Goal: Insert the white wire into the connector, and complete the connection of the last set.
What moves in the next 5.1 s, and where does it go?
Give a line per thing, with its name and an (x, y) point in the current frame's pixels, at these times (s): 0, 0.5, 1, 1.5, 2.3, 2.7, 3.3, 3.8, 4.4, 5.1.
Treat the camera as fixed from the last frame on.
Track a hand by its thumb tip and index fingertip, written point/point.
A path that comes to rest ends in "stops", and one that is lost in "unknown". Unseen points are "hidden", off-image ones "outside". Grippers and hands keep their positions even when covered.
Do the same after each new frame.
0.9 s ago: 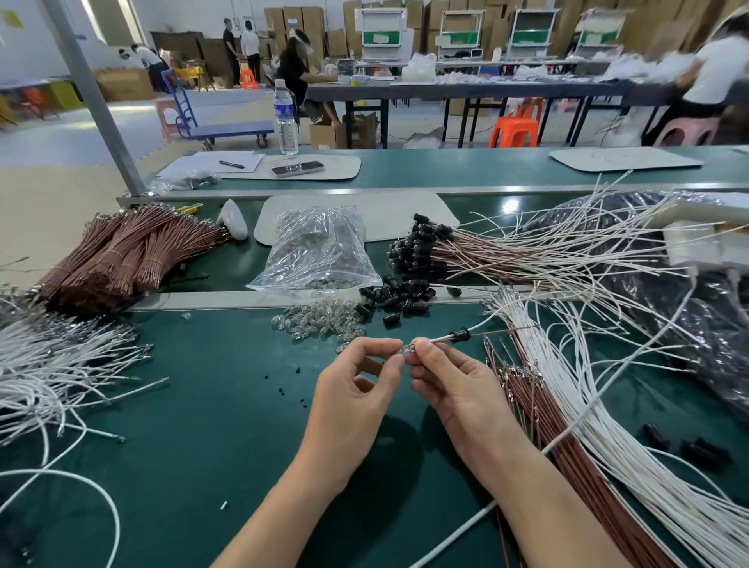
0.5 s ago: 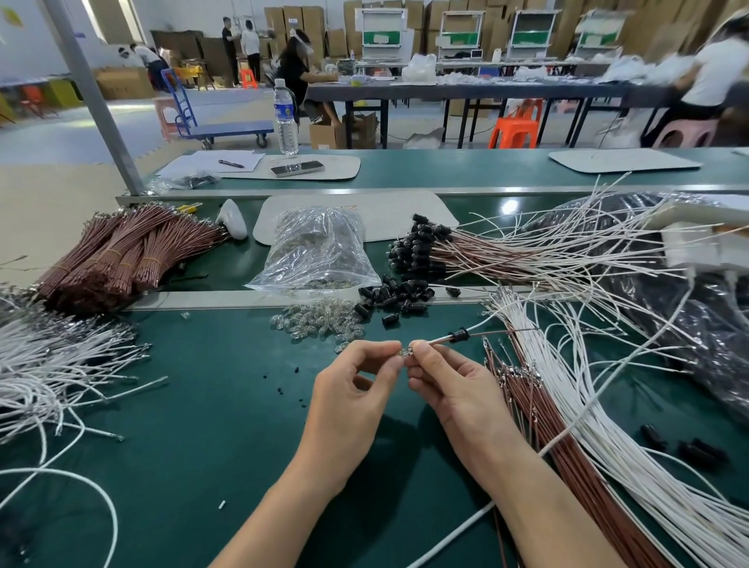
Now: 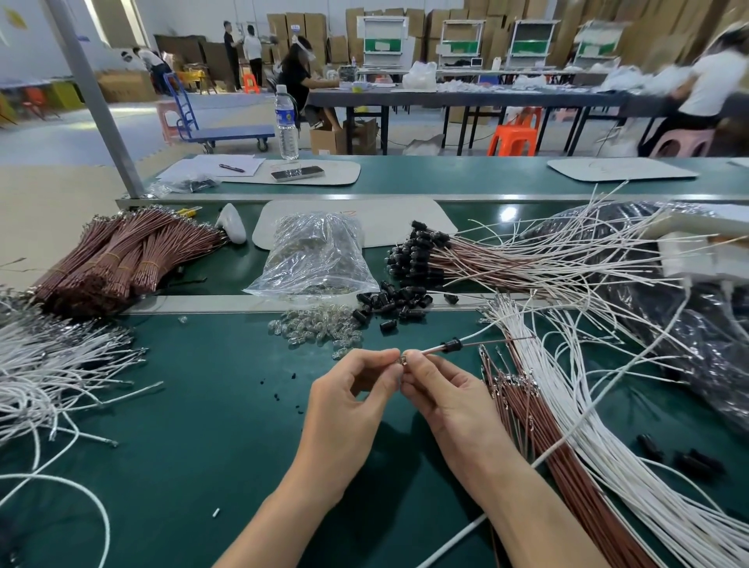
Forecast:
black connector with brown and white wires: (452, 345) (446, 350) (444, 350) (443, 350) (418, 352) (408, 357) (402, 355) (395, 360) stops
left hand: (396, 371)/(400, 355) (394, 376)/(395, 366) (394, 378)/(395, 368) (394, 379)/(389, 369) (393, 376)/(393, 367) (395, 372)/(396, 361) (389, 366)/(394, 351) (396, 366)/(383, 372) (387, 366)/(365, 388) (385, 362)/(385, 367)
right hand: (410, 355)/(398, 354) (408, 357)/(390, 361) (408, 355)/(391, 364) (408, 354)/(391, 366) (425, 346)/(398, 337) (417, 347)/(387, 337) (412, 350)/(388, 337) (407, 357)/(401, 352) (402, 364)/(401, 363) (410, 349)/(400, 349)

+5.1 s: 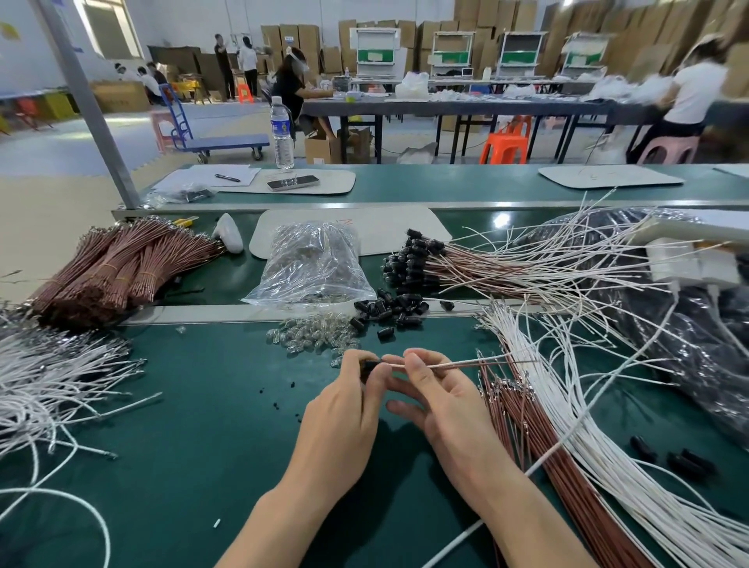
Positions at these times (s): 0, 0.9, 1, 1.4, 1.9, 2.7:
black connector with brown and white wires: (396, 367) (407, 381) (406, 381) (397, 366) (377, 347) (443, 243)
left hand: (385, 370)/(384, 375) (374, 375)/(368, 403) (378, 374)/(370, 400) (392, 376)/(391, 369) (332, 336)/(338, 377) (416, 222)/(419, 244)
right hand: (409, 357)/(398, 357) (388, 377)/(373, 387) (386, 375)/(372, 383) (407, 362)/(383, 360) (448, 340)/(433, 328) (525, 253)/(511, 262)

